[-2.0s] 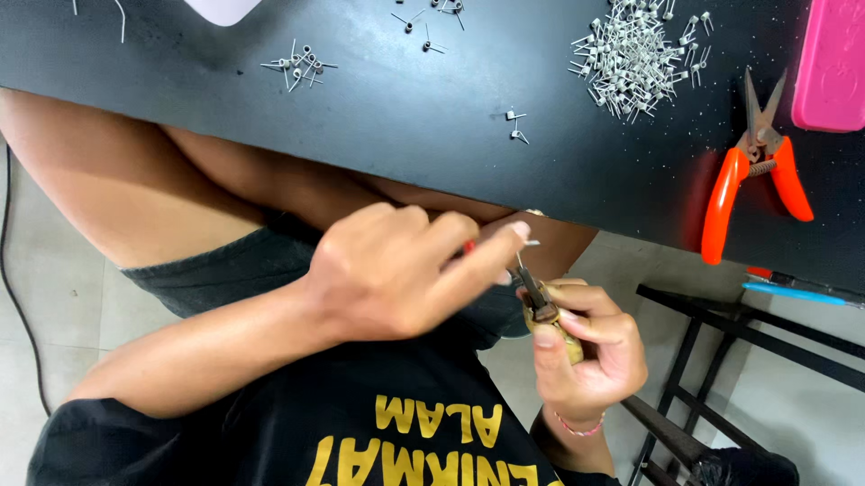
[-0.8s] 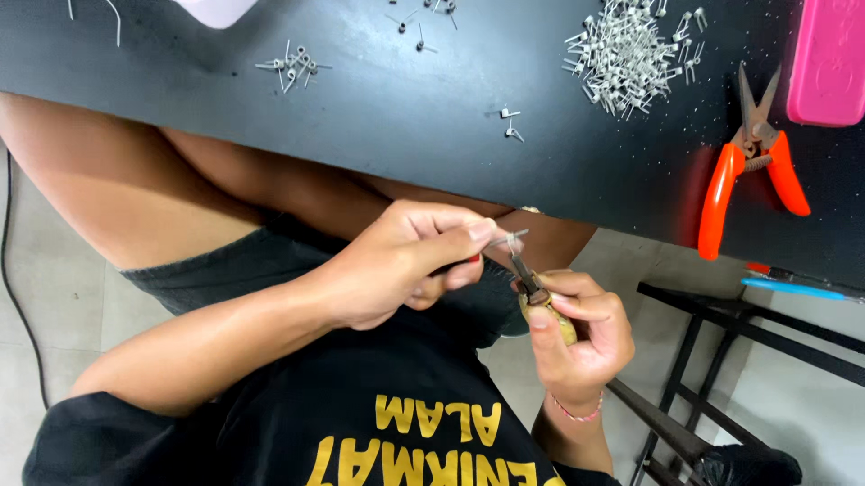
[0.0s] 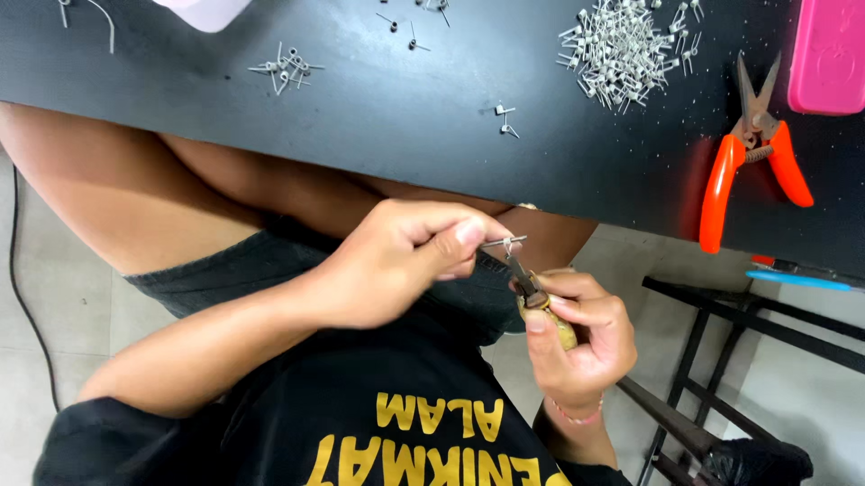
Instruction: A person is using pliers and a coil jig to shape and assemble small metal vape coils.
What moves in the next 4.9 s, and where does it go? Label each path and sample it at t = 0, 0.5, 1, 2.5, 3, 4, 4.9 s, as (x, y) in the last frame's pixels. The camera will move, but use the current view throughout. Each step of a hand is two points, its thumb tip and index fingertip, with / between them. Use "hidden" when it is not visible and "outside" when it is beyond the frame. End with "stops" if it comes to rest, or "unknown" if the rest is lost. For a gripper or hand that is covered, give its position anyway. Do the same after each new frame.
pliers with yellow wrapped handles: (537, 300) (541, 299) (537, 292) (543, 310) (545, 327) (527, 354) (532, 341)
red and black coil jig rod: (489, 243) (529, 236) (476, 250) (456, 238) (538, 257) (483, 341) (471, 336)
small metal coil: (508, 243) (522, 240) (513, 234) (523, 244) (528, 261) (470, 329) (467, 330)
left hand: (478, 228)/(513, 243) (511, 249)/(509, 223) (486, 217)/(521, 239) (514, 239)/(510, 240) (504, 250)/(510, 258) (467, 312)/(460, 315) (457, 316)/(464, 320)
right hand: (530, 314)/(557, 313) (539, 312)/(563, 314) (535, 310)/(559, 309) (540, 324)/(567, 327) (553, 345)/(573, 341) (537, 378)/(556, 359) (545, 366)/(559, 346)

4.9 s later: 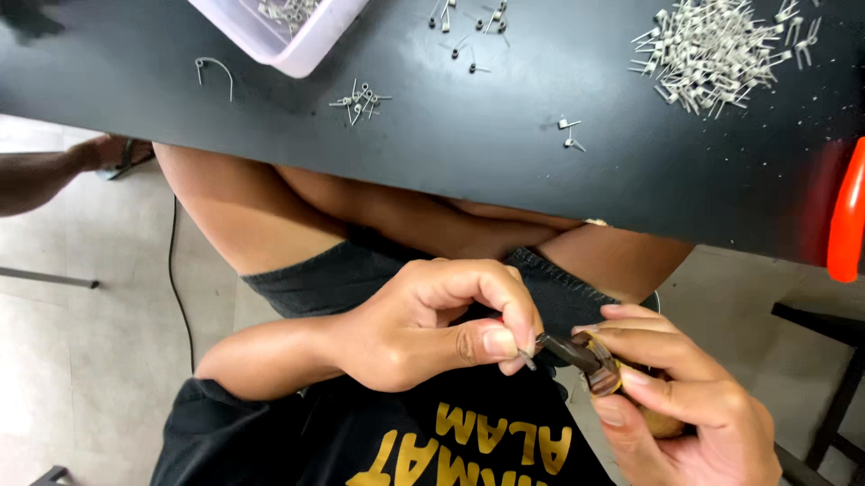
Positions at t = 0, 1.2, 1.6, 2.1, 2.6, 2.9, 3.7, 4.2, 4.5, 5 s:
pliers with yellow wrapped handles: (599, 370) (573, 347) (576, 345) (574, 342) (578, 342) (581, 342) (621, 377) outside (593, 467) (606, 447)
red and black coil jig rod: (526, 359) (460, 275) (470, 273) (471, 272) (470, 279) (477, 283) (447, 323) (475, 343) (482, 318) (480, 330)
small metal coil: (526, 352) (541, 293) (550, 286) (551, 281) hidden hidden (485, 387) (515, 417) (527, 387) hidden
left hand: (511, 338)/(520, 342) (520, 284)/(519, 295) (530, 278)/(529, 285) (531, 269)/(527, 277) (533, 275)/(532, 283) (540, 280)/(535, 286) (485, 380)/(523, 339) (505, 405)/(519, 377) (493, 379)/(499, 350) (513, 381)/(535, 373)
right hand: (614, 398)/(630, 379) (585, 369)/(603, 359) (585, 369)/(611, 357) (582, 368)/(606, 353) (585, 372)/(613, 358) (591, 367)/(620, 356) (662, 356)/(655, 337) (538, 446)/(597, 480) (552, 419)/(608, 451) (558, 406)/(621, 427)

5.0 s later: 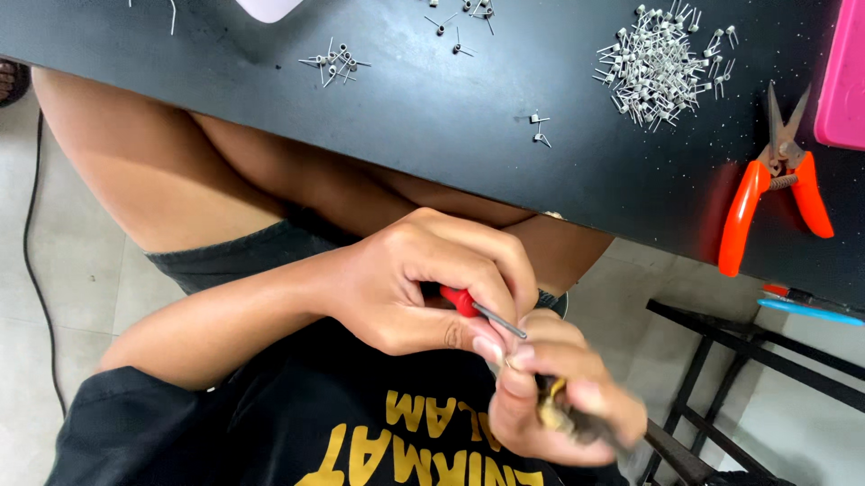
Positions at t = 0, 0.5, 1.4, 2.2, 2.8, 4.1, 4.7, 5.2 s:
pliers with yellow wrapped handles: (565, 412) (559, 394) (554, 364) (560, 320) (464, 300) (471, 313) stops
red and black coil jig rod: (462, 301) (457, 302) (462, 289) (472, 249) (492, 169) hidden (433, 236) (433, 235)
small metal coil: hidden hidden hidden hidden hidden (509, 154) (599, 188) (586, 185)
left hand: (499, 349)/(513, 342) (485, 350)/(503, 358) (486, 336)/(505, 338) (468, 248)/(510, 285) (506, 150)/(509, 150) (450, 233)/(418, 251) (451, 241)/(434, 246) (448, 243)/(455, 241)
right hand: (519, 378)/(580, 392) (516, 388)/(556, 366) (520, 362)/(543, 338) (545, 316)/(564, 291) (456, 304)/(467, 275) (516, 161)/(518, 138) (612, 198)/(613, 183) (576, 196)/(600, 194)

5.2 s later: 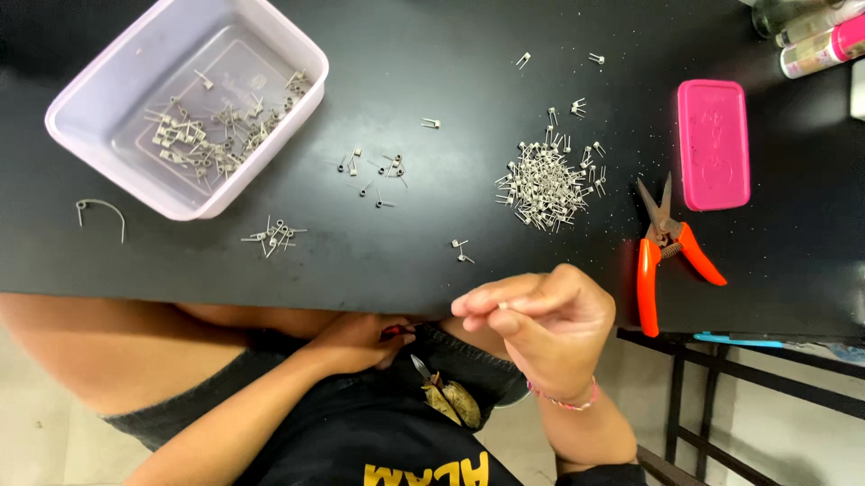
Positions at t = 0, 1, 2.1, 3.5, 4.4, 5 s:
red and black coil jig rod: (395, 331) (393, 332) (395, 332) (409, 416) (429, 444) (436, 422)
small metal coil: (504, 306) (475, 267) hidden hidden hidden hidden
small metal coil: (462, 258) (462, 258) (462, 258) (468, 385) (498, 415) (489, 403)
left hand: (410, 337)/(417, 331) (408, 338)/(410, 334) (407, 338)/(411, 339) (453, 431)/(457, 405) (474, 448)/(472, 429) (468, 414)/(483, 391)
right hand: (498, 317)/(517, 313) (503, 255)/(471, 248) (604, 230)/(590, 215) (473, 402)/(457, 392) (500, 425)/(489, 417) (496, 413)/(482, 402)

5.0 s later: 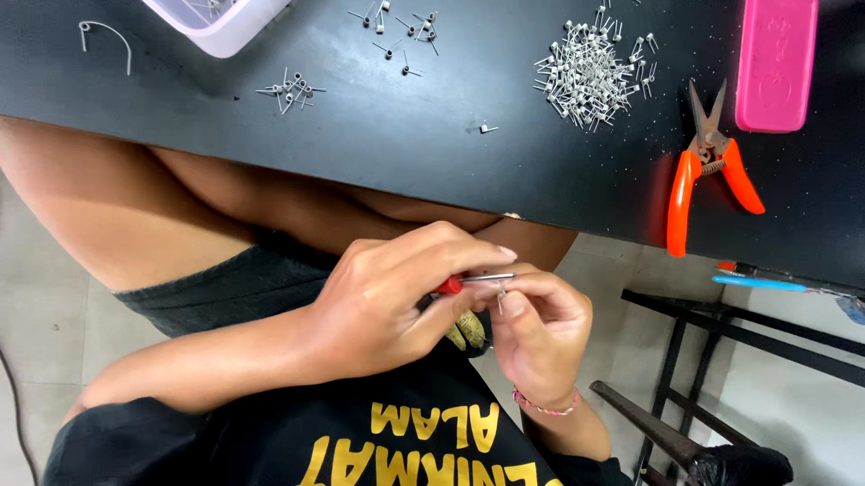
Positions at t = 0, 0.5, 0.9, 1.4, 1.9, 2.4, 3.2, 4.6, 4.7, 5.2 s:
pliers with yellow wrapped handles: (466, 331) (466, 331) (466, 331) (444, 318) (451, 319) (536, 296) (525, 290) (521, 291) (522, 291) (517, 300)
red and black coil jig rod: (450, 285) (463, 303) (461, 301) (506, 246) (490, 247) (514, 228) (515, 216) (511, 221) stops
small metal coil: (501, 294) (530, 310) (518, 310) (500, 249) (501, 248) (505, 231) (505, 223) (503, 233) stops
left hand: (484, 281)/(503, 255) (480, 312)/(498, 302) (477, 314)/(499, 294) (489, 242)/(493, 261) (487, 236)/(494, 262) (502, 219)/(506, 241) (502, 219)/(503, 228) (486, 232)/(505, 229) (486, 234)/(506, 231) (486, 227)/(495, 246)
right hand: (509, 297)/(495, 289) (535, 311)/(533, 305) (524, 318)/(522, 306) (453, 296)/(456, 283) (445, 337)/(448, 289) (550, 309)/(559, 290) (525, 297)/(541, 298) (521, 306)/(537, 302) (521, 304)/(539, 301) (535, 312)/(542, 301)

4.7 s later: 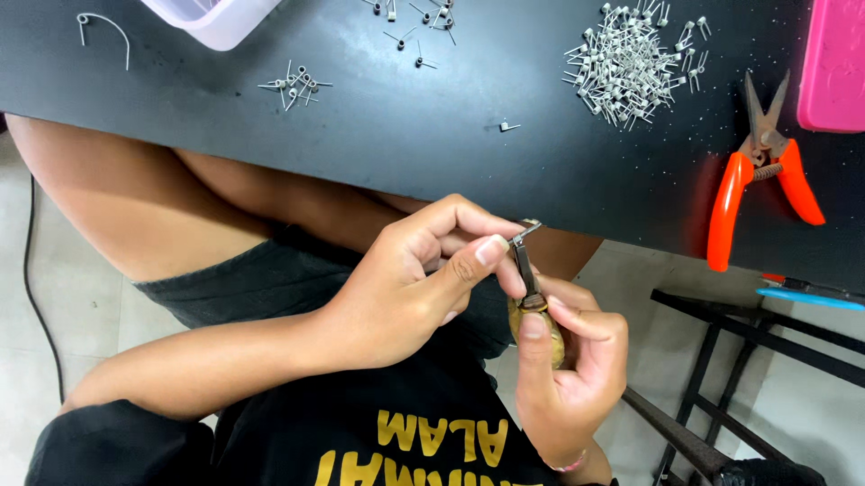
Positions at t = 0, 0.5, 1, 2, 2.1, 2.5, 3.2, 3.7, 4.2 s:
pliers with yellow wrapped handles: (534, 308) (529, 315) (532, 310) (540, 321) (541, 323) (543, 327) (539, 325) (545, 330) (542, 321)
red and black coil jig rod: (526, 232) (521, 237) (525, 236) (533, 234) (534, 235) (479, 241) (501, 243) (532, 268) (477, 283)
small metal coil: (519, 242) (517, 242) (521, 243) (525, 236) (526, 236) (526, 240) (509, 245) (528, 269) (521, 265)
left hand: (495, 247)/(519, 243) (494, 241)/(505, 259) (498, 247)/(517, 248) (516, 235)/(522, 219) (525, 247)/(521, 213) (514, 248)/(526, 218) (484, 247)/(511, 233) (515, 282)/(512, 267) (494, 256)/(530, 269)
right hand: (533, 320)/(553, 317) (549, 327)/(558, 315) (547, 323)/(557, 317) (537, 328)/(559, 340) (537, 334)/(560, 342) (540, 340)/(564, 343) (535, 337)/(557, 344) (550, 343)/(572, 341) (547, 332)/(565, 332)

